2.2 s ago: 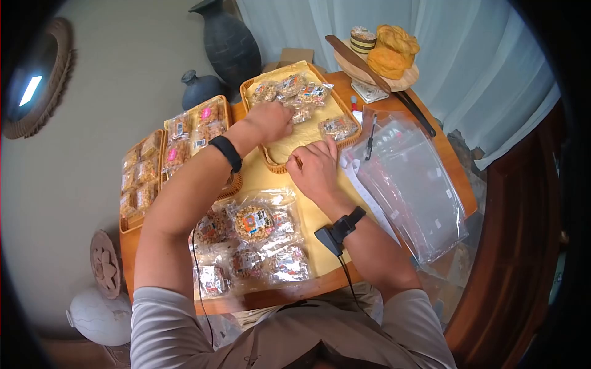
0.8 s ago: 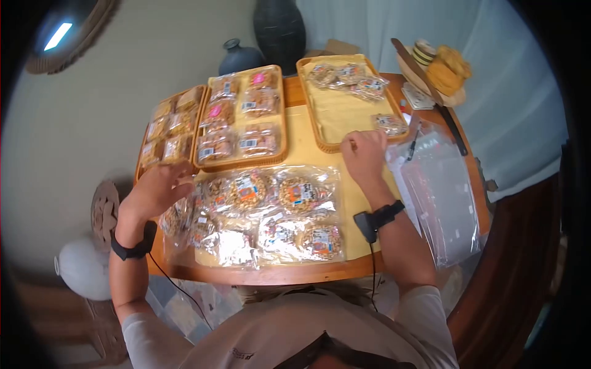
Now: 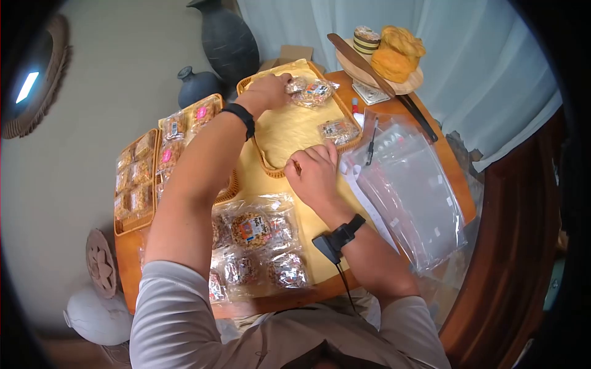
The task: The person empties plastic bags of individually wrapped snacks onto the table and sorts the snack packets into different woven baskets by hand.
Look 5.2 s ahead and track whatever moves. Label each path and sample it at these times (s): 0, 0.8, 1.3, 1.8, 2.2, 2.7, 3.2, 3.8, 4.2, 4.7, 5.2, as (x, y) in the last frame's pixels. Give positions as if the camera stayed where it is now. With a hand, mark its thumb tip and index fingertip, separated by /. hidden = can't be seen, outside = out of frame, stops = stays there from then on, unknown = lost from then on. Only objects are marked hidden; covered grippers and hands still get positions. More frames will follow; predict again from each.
wrapped round nut snack: (316, 92) (316, 92) (316, 92) (323, 96) (312, 128) (294, 133) stops
wrapped round nut snack: hidden hidden hidden hidden (311, 97) (313, 99) (308, 84) (302, 82) stops
wrapped round nut snack: hidden (275, 95) (275, 95) (275, 95) (275, 95) (275, 95) (271, 95) (267, 94) (261, 91) stops
wrapped round nut snack: (280, 88) (281, 214) (267, 204) stops
left hand: (288, 97)/(288, 78) (273, 222)/(289, 207) (274, 176)/(273, 165) (313, 111)/(324, 82) (303, 129)/(307, 111) (312, 112)/(309, 96) (310, 91)/(296, 80) (265, 112)/(269, 87) (283, 110)/(293, 93) (300, 99)/(308, 79) (333, 139)/(332, 115)
right hand: (292, 162)/(296, 163) (299, 156)/(296, 152) (305, 154)/(301, 149) (292, 163)/(289, 159) stops

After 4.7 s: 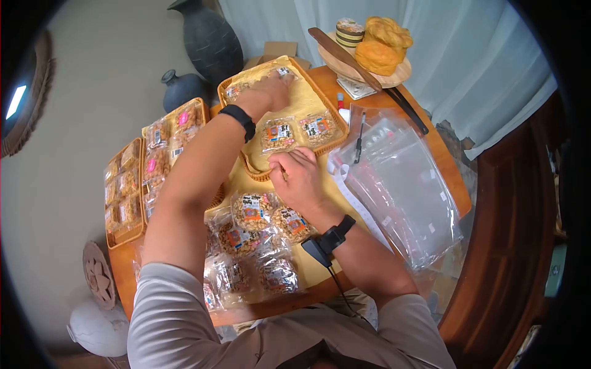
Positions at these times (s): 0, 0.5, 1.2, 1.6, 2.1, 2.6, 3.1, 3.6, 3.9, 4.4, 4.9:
wrapped round nut snack: (317, 127) (324, 126) (301, 91) (296, 94) stops
wrapped round nut snack: (277, 135) (277, 135) (277, 135) (280, 135) (249, 112) stops
wrapped round nut snack: (252, 210) (252, 210) (252, 210) (252, 210) (252, 210) (252, 210) (256, 211) (246, 124) (308, 122) (316, 121) (316, 121)
left hand: (283, 98)/(290, 76) (318, 138)/(316, 113) (292, 100)/(289, 88) (277, 138)/(273, 124) (246, 123)/(245, 108) (277, 115)/(282, 93) (253, 206)/(243, 188) (239, 118)/(235, 124) (299, 112)/(285, 105) (271, 164)/(263, 163) (239, 245)/(238, 211)

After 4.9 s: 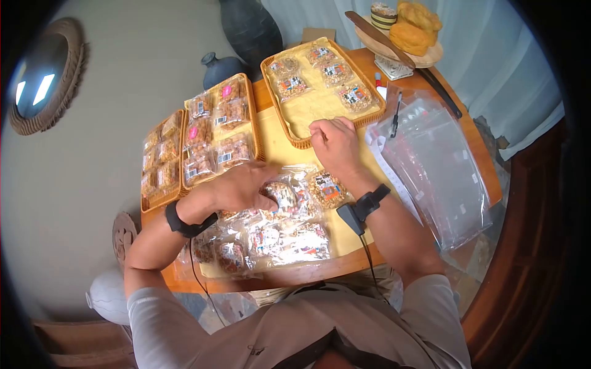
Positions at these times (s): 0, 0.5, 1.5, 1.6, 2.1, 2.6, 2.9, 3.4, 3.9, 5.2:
wrapped round nut snack: (329, 187) (329, 187) (321, 189) (301, 190) (306, 59) (320, 51) stops
wrapped round nut snack: (278, 196) (296, 100) (311, 115) stops
wrapped round nut snack: (230, 201) (230, 201) (230, 201) (230, 201) (230, 201) (230, 201) (230, 201) (229, 200) (266, 74) (280, 63)
wrapped round nut snack: hidden (262, 197) (262, 197) (262, 197) (262, 197) (262, 197) (262, 197) (262, 197) (262, 197) (243, 202)
left hand: (275, 206)/(276, 173) (287, 94)/(283, 93) (314, 182)/(302, 183) (295, 176)/(285, 179) (297, 55)/(295, 54) (314, 55)/(308, 51) (285, 124)/(285, 115) (227, 214)/(218, 195) (258, 73)/(257, 63) (235, 209)/(226, 191)

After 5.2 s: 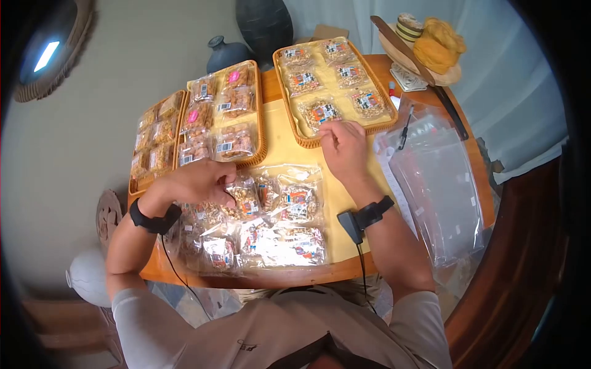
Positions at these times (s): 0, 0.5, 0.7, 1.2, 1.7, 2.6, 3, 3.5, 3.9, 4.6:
wrapped round nut snack: (242, 197) (332, 72) (347, 72) stops
wrapped round nut snack: (208, 203) (208, 203) (208, 203) (208, 203) (208, 203) (208, 203) (206, 204) (215, 159) (302, 77) (303, 78)
left hand: (232, 204)/(224, 183) (318, 63)/(312, 63) (337, 67)/(333, 63) (346, 77)/(342, 78) (307, 120)/(301, 123) (218, 191)/(221, 171) (200, 226)/(190, 193) (201, 176)/(201, 154) (295, 81)/(292, 74) (209, 163)/(210, 145)

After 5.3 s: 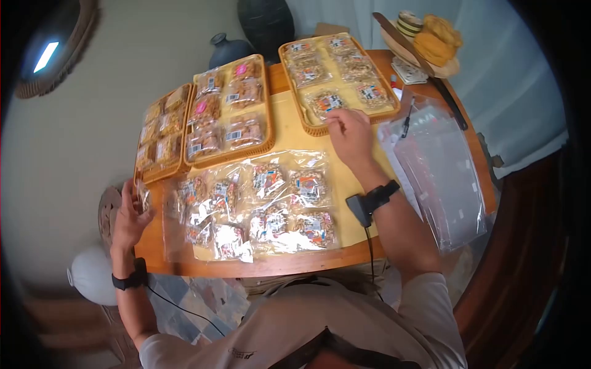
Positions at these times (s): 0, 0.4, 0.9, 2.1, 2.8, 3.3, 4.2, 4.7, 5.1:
wrapped round nut snack: (141, 196) (312, 79) (379, 91) (373, 89) stops
wrapped round nut snack: (187, 194) hidden hidden (173, 205) (309, 91) (332, 102) (319, 103) stops
left hand: (154, 211)/(137, 181) (307, 105)/(297, 79) (379, 103)/(372, 82) (175, 218)/(166, 209) (306, 112)/(307, 72) (342, 111)/(349, 85) (199, 209)/(193, 181) (195, 243)/(181, 223) (240, 262)/(239, 250)
right hand: (335, 119)/(333, 118) (326, 136)/(327, 136) (316, 148)/(322, 149) (316, 143)/(325, 148) (316, 145)/(321, 146) (313, 143)/(319, 145) (309, 148)/(314, 148) (286, 161)/(295, 153) (239, 171)/(254, 166)

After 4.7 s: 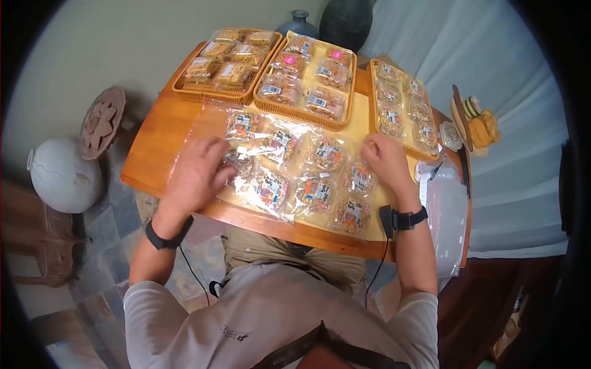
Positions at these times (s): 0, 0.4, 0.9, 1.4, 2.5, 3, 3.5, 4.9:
clear plastic bag: (245, 161) (240, 154) (238, 161) (301, 132) (398, 127) (326, 165) (323, 156) (329, 183)
left hand: (232, 177)/(231, 148) (279, 217)/(289, 203) (269, 197)/(270, 193) (282, 208)/(285, 176) (300, 137)/(309, 104) (267, 130)/(268, 129) (304, 85)/(307, 80) (296, 178)/(294, 183)
right hand: (362, 148)/(367, 146) (310, 133)/(323, 137) (299, 134)/(307, 135) (330, 91)/(322, 81) (515, 152)/(510, 90) (417, 162)/(414, 156) (394, 197)/(391, 190) (393, 207)/(389, 208)

